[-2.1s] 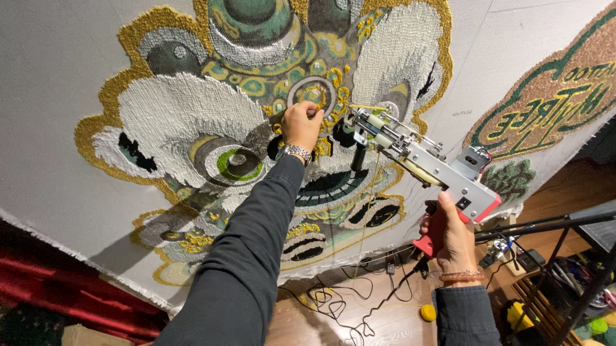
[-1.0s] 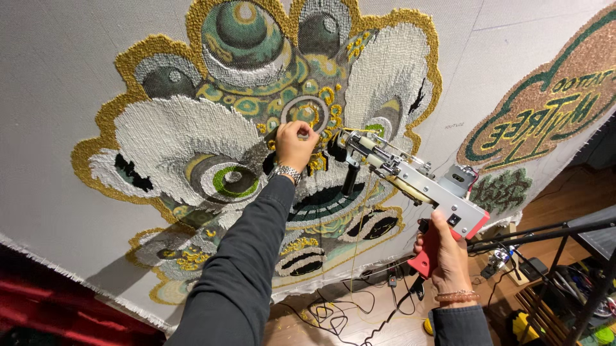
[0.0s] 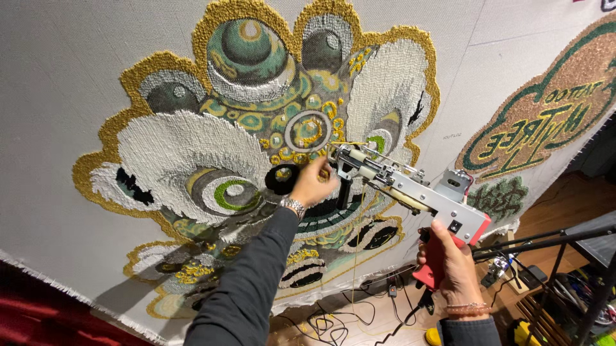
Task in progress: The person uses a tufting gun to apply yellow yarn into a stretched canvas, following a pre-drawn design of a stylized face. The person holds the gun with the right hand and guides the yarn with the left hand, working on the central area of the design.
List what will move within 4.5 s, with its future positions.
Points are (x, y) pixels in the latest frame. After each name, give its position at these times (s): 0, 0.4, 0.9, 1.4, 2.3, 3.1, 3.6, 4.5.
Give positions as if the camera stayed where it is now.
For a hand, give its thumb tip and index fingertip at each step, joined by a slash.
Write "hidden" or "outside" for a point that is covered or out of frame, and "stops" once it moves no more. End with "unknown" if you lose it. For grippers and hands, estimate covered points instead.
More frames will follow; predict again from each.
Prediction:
silver tufting gun with red handle: (420, 195) (421, 195) (416, 185) (414, 184) (410, 184) (392, 170) (375, 176) (374, 171)
yellow yarn strand: (358, 231) (352, 225) (345, 223) (342, 223) (339, 223) (331, 218) (337, 207) hidden
left hand: (334, 178)/(328, 163) (361, 189)/(358, 186) (346, 188)/(351, 189) (346, 186)/(349, 189) (345, 185)/(344, 189) (336, 172)/(334, 176) (306, 163)/(298, 161) (306, 162)/(298, 156)
right hand: (436, 224)/(432, 227) (438, 221)/(433, 224) (436, 214)/(430, 220) (433, 213)/(426, 221) (424, 211)/(417, 218) (388, 195)/(385, 207) (359, 206)/(357, 208) (361, 205)/(356, 202)

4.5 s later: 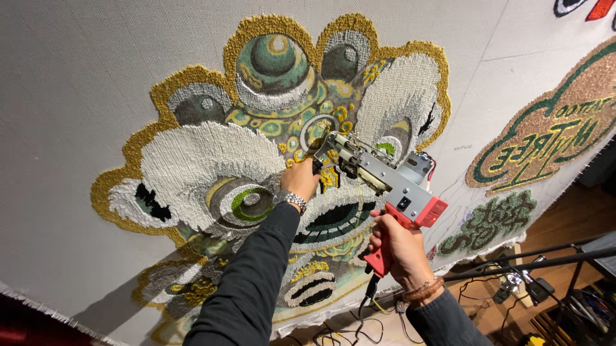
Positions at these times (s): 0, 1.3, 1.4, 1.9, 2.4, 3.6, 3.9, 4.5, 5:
silver tufting gun with red handle: (389, 183) (380, 187) (380, 190) (427, 186) (460, 197) (449, 210) (441, 210) (427, 192) (425, 188)
yellow yarn strand: hidden hidden hidden (368, 227) (377, 232) (389, 228) (382, 234) (361, 236) (360, 233)
left hand: (318, 174)/(310, 168) (322, 170)/(315, 160) (322, 170)/(314, 159) (374, 175)/(376, 177) (385, 182)/(385, 182) (325, 145)/(322, 147) (333, 161)/(328, 162) (359, 191)/(363, 194) (359, 195)/(360, 199)
right hand: (379, 217)/(373, 213) (380, 224)/(385, 212) (380, 228)/(385, 212) (431, 233)/(429, 215) (464, 245)/(450, 228) (449, 255)/(443, 266) (446, 258)/(438, 265) (443, 235)/(421, 227) (439, 233)/(416, 224)

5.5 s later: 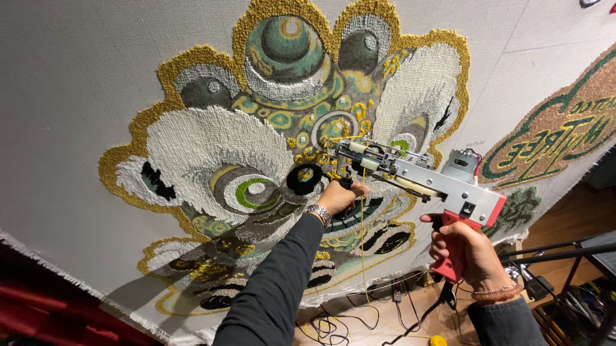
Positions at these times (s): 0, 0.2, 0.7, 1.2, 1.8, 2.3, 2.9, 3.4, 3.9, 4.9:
silver tufting gun with red handle: (433, 183) (430, 179) (415, 170) (389, 170) (391, 167) (393, 164) (393, 167) (394, 166) stops
yellow yarn strand: (363, 223) (362, 222) (358, 217) (351, 210) hidden hidden (356, 206) (357, 205) (362, 201) (371, 194)
left hand: (368, 190)/(362, 192) (366, 188)/(364, 189) (350, 171)/(346, 175) (325, 167)/(311, 157) (325, 162)/(317, 157) (324, 158)/(314, 153) (324, 154)/(311, 150) (323, 153)/(311, 152) (325, 152)/(309, 151) (322, 147)/(306, 145)
right hand: (445, 228)/(422, 219) (443, 225)/(421, 216) (424, 210)/(413, 203) (400, 210)/(405, 178) (397, 210)/(395, 204) (393, 204)/(387, 203) (388, 207)/(378, 202) (390, 206)/(379, 199) (392, 204)/(381, 200) (394, 199)/(386, 198)

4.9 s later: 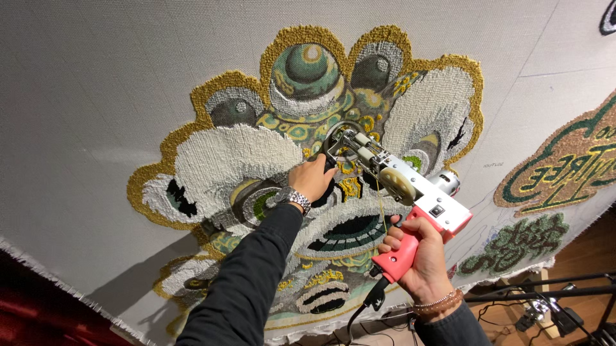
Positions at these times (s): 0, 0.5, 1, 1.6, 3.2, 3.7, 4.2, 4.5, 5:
silver tufting gun with red handle: (410, 188) (412, 192) (454, 211) (485, 210) (359, 212) (358, 251) (333, 252) (332, 237) (328, 231)
yellow yarn strand: (383, 216) (384, 219) (397, 240) (419, 246) (465, 328) (458, 274) (449, 205) (327, 288) (289, 299)
left hand: (336, 169)/(320, 166) (337, 172)/(324, 170) (384, 191)/(384, 180) (408, 200)/(410, 194) (314, 240)/(319, 242) (315, 266)/(316, 275) (293, 267)/(291, 278) (289, 256)/(292, 260) (278, 251)/(283, 254)
right hand: (406, 221)/(398, 220) (410, 222)/(395, 217) (469, 261)/(440, 248) (505, 260)/(476, 250) outside unknown

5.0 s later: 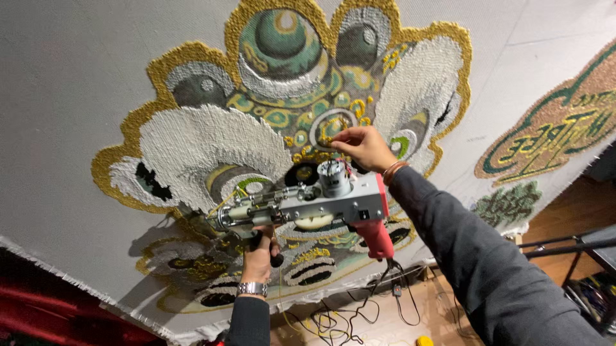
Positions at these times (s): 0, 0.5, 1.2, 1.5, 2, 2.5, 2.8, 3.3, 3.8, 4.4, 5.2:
silver tufting gun with red handle: (318, 206) (314, 224) (336, 210) (315, 211) (325, 209) (385, 204) (399, 205) (414, 205) (426, 201) (426, 185) (409, 171)
yellow yarn strand: (281, 274) (285, 279) (294, 277) (289, 279) (281, 285) (318, 266) (330, 267) (339, 258) (345, 251) (357, 230) (346, 213)
left hand: (268, 228)/(273, 231) (259, 247)/(267, 253) (287, 228)/(288, 231) (265, 235)/(269, 237) (273, 236)/(273, 229) (320, 220)/(320, 230) (334, 220)/(333, 232) (345, 222)/(345, 229) (358, 208)/(346, 221) (354, 182)/(341, 197) (335, 166)/(321, 177)
right hand: (335, 145)/(334, 142) (322, 138)/(325, 138) (350, 159)/(351, 158) (323, 140)/(329, 139) (368, 178)/(351, 185) (413, 224)/(402, 226) (427, 224)/(412, 235) (437, 228)/(422, 241) (446, 225)/(429, 238) (440, 210)/(431, 221) (415, 198)/(419, 202)

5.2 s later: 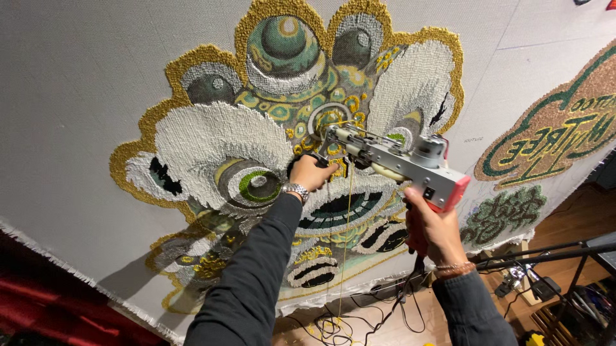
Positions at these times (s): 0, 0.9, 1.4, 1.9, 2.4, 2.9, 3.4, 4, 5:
silver tufting gun with red handle: (406, 168) (389, 168) (389, 169) (389, 167) (386, 166) (388, 166) (390, 165) (394, 168) (444, 191)
yellow yarn strand: (347, 211) (339, 205) (337, 202) (338, 203) (339, 202) (345, 201) (364, 195) (358, 196) (371, 217)
left hand: (337, 166)/(324, 177) (319, 157)/(312, 165) (318, 152)/(309, 155) (315, 154)/(305, 156) (313, 150)/(303, 149) (313, 150)/(303, 149) (312, 147)/(303, 144) (306, 138)/(302, 135) (370, 177)/(375, 174)
right hand: (410, 192)/(415, 197) (383, 198)/(393, 173) (382, 197)/(390, 197) (378, 199)/(385, 208) (376, 196)/(377, 203) (379, 193)/(373, 200) (385, 191)/(376, 199) (393, 188)/(378, 198) (448, 242)/(425, 225)

